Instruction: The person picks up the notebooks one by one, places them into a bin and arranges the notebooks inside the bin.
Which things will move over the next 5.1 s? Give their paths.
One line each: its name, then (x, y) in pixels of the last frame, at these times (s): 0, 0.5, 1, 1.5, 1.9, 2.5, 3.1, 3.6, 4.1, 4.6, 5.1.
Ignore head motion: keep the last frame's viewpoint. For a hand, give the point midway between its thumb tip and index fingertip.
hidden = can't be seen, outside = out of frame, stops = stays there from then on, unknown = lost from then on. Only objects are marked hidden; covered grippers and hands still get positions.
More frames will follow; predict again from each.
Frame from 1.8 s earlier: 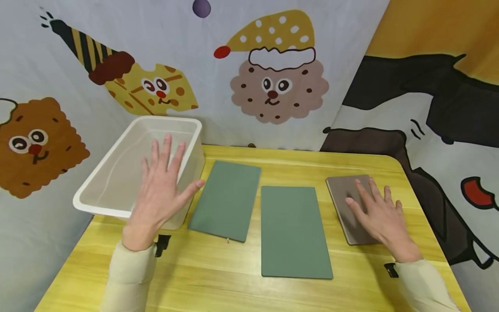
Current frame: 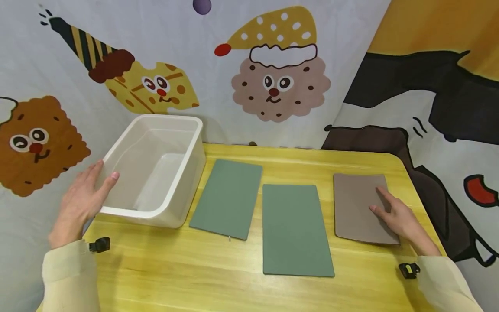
brown notebook: (364, 208) (362, 198) (345, 189) (310, 185) (273, 179) (204, 168) (166, 163) (157, 167) (156, 169) (168, 189) (168, 189)
white plastic bin: (150, 170) (149, 171) (149, 171) (150, 172) (151, 173) (150, 173) (152, 172) (156, 173) stops
right hand: (377, 195) (383, 182) (372, 174) (338, 168) (303, 163) (235, 149) (184, 145) (173, 149) (170, 154) (184, 156) (258, 184)

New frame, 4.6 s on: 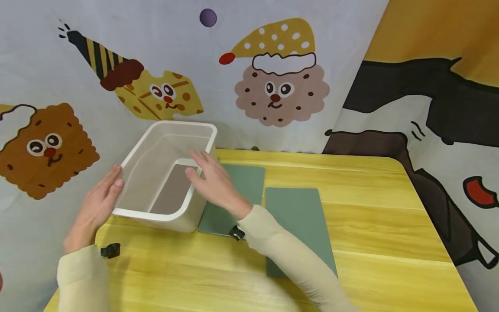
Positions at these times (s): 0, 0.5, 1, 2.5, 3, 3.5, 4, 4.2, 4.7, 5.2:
large green notebook: (299, 225) (299, 225) (299, 225) (297, 222) (294, 209) (268, 192) (222, 169) (207, 162) (181, 155) (174, 156)
right hand: (189, 158) (260, 185) (316, 205) (322, 206) (330, 191) (312, 171) (269, 149) (252, 143) (217, 135) (201, 138)

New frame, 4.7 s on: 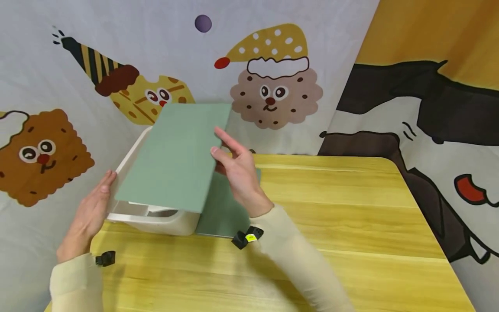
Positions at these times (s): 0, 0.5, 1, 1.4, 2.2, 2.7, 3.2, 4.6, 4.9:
large green notebook: (179, 156) (172, 158) (158, 171) (153, 174) (164, 192) stops
green notebook with ribbon bookmark: (224, 210) (224, 210) (224, 210) (224, 210) (224, 210) (224, 210) (224, 210) (229, 201) (229, 199)
right hand: (213, 138) (198, 141) (176, 151) (175, 155) (170, 156) (193, 167) (258, 181) (257, 194) (253, 187)

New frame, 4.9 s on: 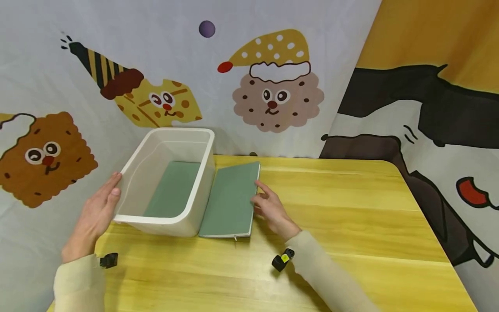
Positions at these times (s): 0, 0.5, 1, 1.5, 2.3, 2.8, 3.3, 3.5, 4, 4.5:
green notebook with ribbon bookmark: (232, 200) (230, 198) (238, 192) (241, 183) (240, 171) (226, 165) (206, 164) (198, 163) (184, 164) (171, 169)
right hand: (255, 190) (248, 190) (258, 184) (266, 177) (272, 166) (260, 159) (239, 156) (230, 155) (209, 154) (189, 157)

